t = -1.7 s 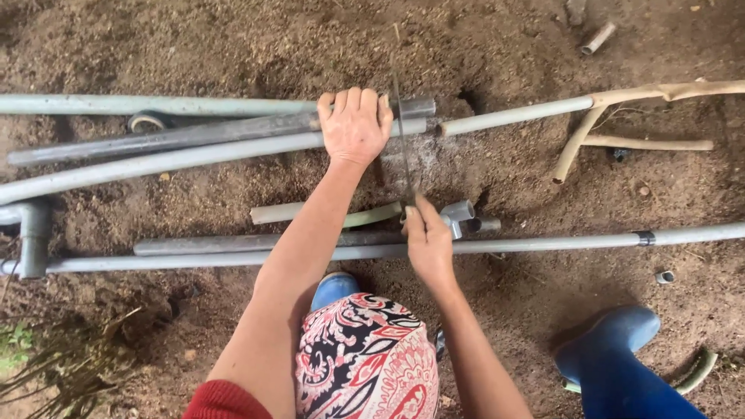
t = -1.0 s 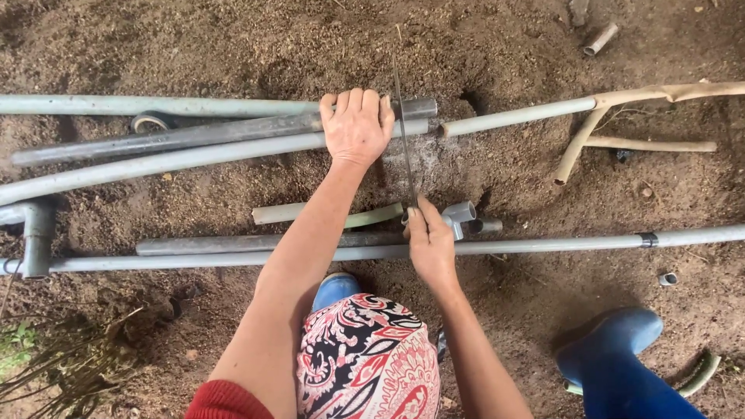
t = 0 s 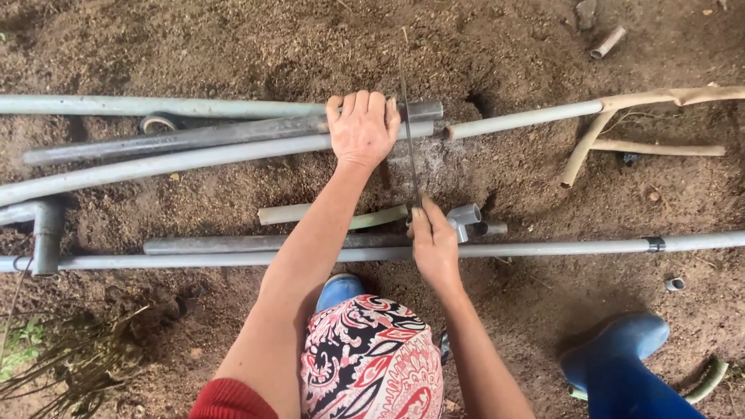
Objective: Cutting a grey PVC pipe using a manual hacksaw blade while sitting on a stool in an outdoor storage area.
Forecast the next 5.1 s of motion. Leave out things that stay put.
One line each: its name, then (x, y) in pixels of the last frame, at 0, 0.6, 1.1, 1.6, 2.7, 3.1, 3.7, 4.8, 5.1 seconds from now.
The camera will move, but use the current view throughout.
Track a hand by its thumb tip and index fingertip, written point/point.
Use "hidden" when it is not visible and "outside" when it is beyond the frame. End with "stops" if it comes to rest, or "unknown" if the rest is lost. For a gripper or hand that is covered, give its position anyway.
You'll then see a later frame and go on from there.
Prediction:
hacksaw blade: (411, 140) (405, 100) (405, 107) (405, 144) (408, 131) (403, 116) (414, 159) (439, 143) (412, 158)
dark grey PVC pipe: (234, 134) (232, 134) (231, 135) (225, 137) (233, 137) (227, 139) (220, 143) (173, 195) (173, 195)
long light grey PVC pipe: (206, 157) (206, 157) (206, 157) (206, 157) (206, 157) (206, 157) (159, 177) (75, 212) (75, 212)
left hand: (390, 101)/(378, 110) (390, 101)/(377, 111) (389, 101)/(377, 112) (386, 103)/(374, 111) (379, 146)/(371, 108) (379, 148)/(371, 112) (380, 148)/(370, 108) outside (524, 398)/(532, 329)
right hand: (420, 212)/(420, 198) (410, 175)/(414, 164) (409, 171)/(414, 162) (413, 222)/(416, 208) (419, 199)/(421, 186) (410, 188)/(413, 175) (433, 219)/(433, 208) (420, 206)/(420, 192) (414, 219)/(414, 204)

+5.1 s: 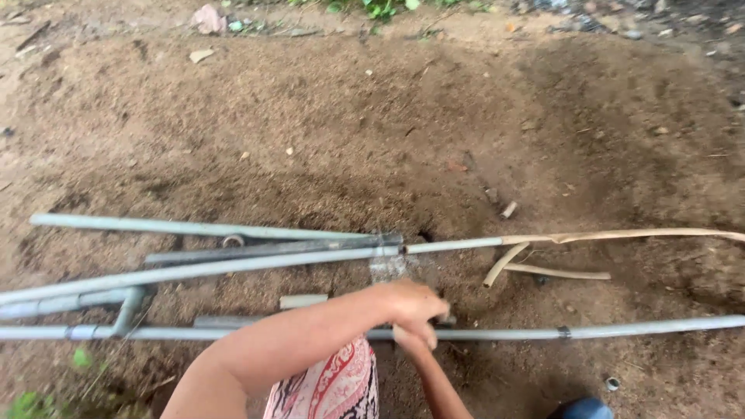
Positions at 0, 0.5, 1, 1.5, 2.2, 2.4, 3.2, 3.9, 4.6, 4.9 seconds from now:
hacksaw blade: (384, 263) (366, 282) (390, 268) (386, 265) (384, 267) (383, 269) (383, 270) (386, 269) (384, 270) (381, 265)
pale green pipe: (204, 229) (204, 229) (204, 229) (204, 229) (204, 229) (204, 229) (220, 228) (218, 240) (234, 240) (230, 241)
roll of tape: (233, 241) (233, 241) (233, 241) (233, 241) (235, 241) (230, 235) (242, 300) stops
left hand: (430, 352)/(439, 326) (402, 368)/(433, 336) (317, 266)/(323, 240) (292, 271)/(307, 232) (225, 242)/(226, 233) (219, 237)/(215, 226) (233, 280)/(242, 225) (233, 272)/(241, 234) (342, 276)/(340, 246) (325, 277)/(325, 247)
right hand: (386, 303)/(387, 296) (391, 308)/(392, 304) (396, 307)/(399, 302) (393, 307)/(401, 303) (392, 313)/(389, 307) stops

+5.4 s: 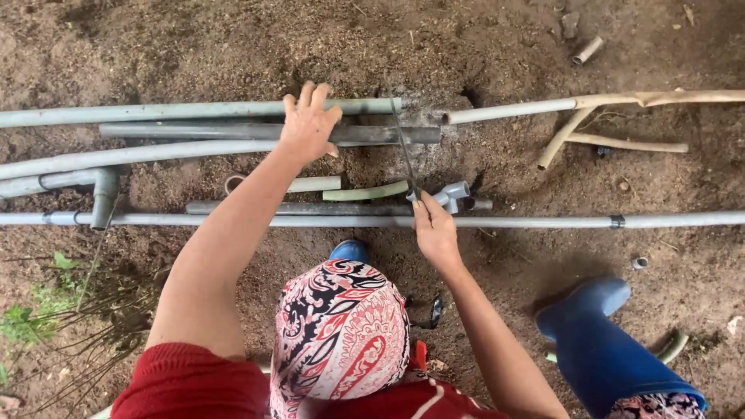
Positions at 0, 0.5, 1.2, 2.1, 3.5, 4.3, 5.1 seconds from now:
hacksaw blade: (403, 145) (414, 144) (412, 141) (413, 138) (410, 125) (408, 137) (407, 126)
dark grey PVC pipe: (270, 133) (259, 124) (255, 123) (261, 121) (260, 125) (258, 132) (259, 134)
left hand: (336, 153)/(331, 119) (328, 142)/(328, 111) (383, 145)/(380, 103) (391, 134)/(385, 101) (385, 134)/(385, 106) (377, 128)/(384, 107) (377, 127)/(383, 111)
right hand: (419, 199)/(421, 193) (424, 196)/(426, 190) (427, 193)/(430, 187) (418, 198)/(424, 190) (415, 174)/(418, 159) (406, 193)/(413, 173) (405, 176)/(412, 157)

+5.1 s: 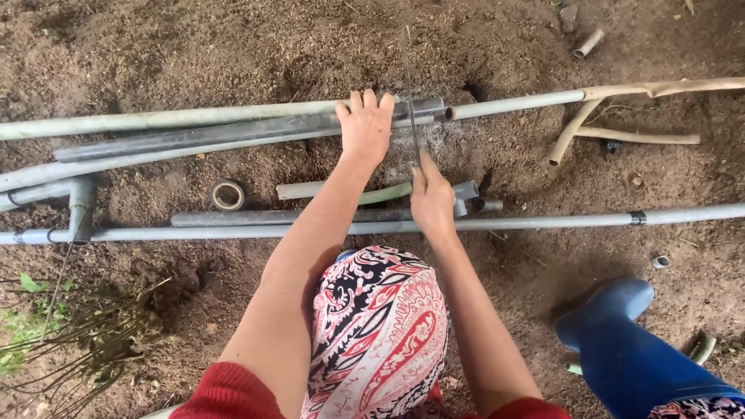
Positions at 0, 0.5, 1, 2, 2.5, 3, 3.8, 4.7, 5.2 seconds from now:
hacksaw blade: (412, 114) (412, 120) (414, 127) (415, 125) (415, 127) (414, 121) (414, 129) (412, 103) (410, 108)
right hand: (413, 169)/(419, 149) (411, 182)/(416, 158) (416, 197)/(420, 173) (412, 195)/(419, 173) (421, 184)/(425, 167) (423, 177)/(422, 156) (419, 199)/(425, 177) (416, 163)/(425, 141) (417, 162)/(422, 144)

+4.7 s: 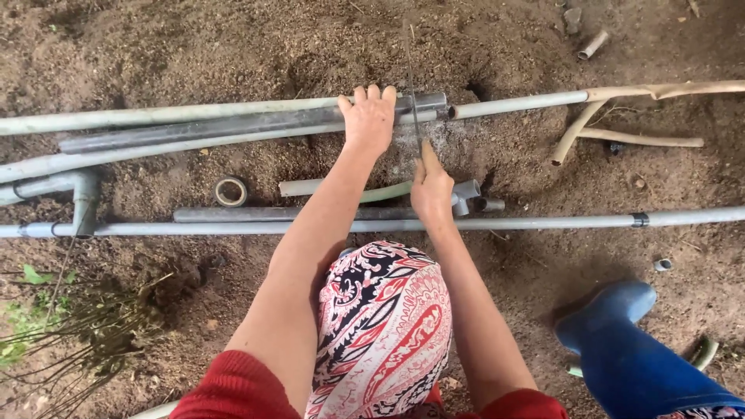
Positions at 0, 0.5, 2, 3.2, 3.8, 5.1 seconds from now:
hacksaw blade: (414, 102) (413, 107) (415, 119) (417, 111) (420, 113) (419, 103)
right hand: (418, 162)/(427, 141) (418, 162)/(424, 144) (422, 179)/(426, 159) (422, 169)/(427, 149) (425, 175)/(432, 154) (425, 166)/(427, 146)

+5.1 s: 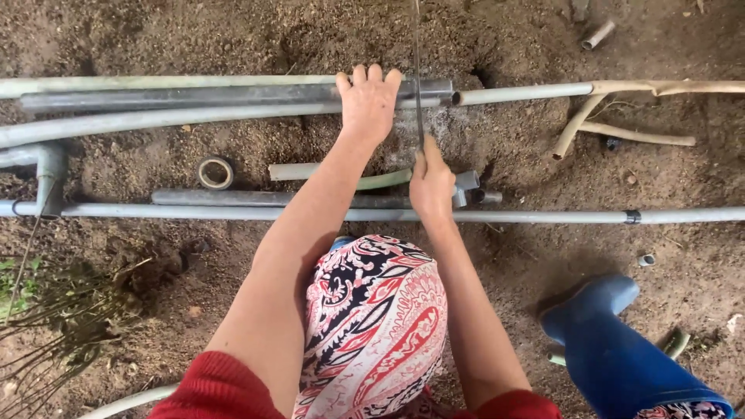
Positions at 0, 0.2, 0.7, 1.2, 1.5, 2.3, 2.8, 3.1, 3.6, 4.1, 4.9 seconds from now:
hacksaw blade: (418, 87) (420, 114) (421, 117) (419, 110) (418, 110) (416, 83) (417, 91) (420, 103) (420, 97) (419, 95) (420, 116)
right hand: (421, 155)/(424, 133) (421, 186)/(429, 164) (424, 190)/(428, 165) (422, 179)/(430, 159) (421, 181)/(423, 159) (418, 152)/(428, 130) (419, 157)/(427, 137) (425, 171)/(428, 148) (423, 159)/(428, 140) (421, 163)/(424, 142) (423, 189)/(425, 163)

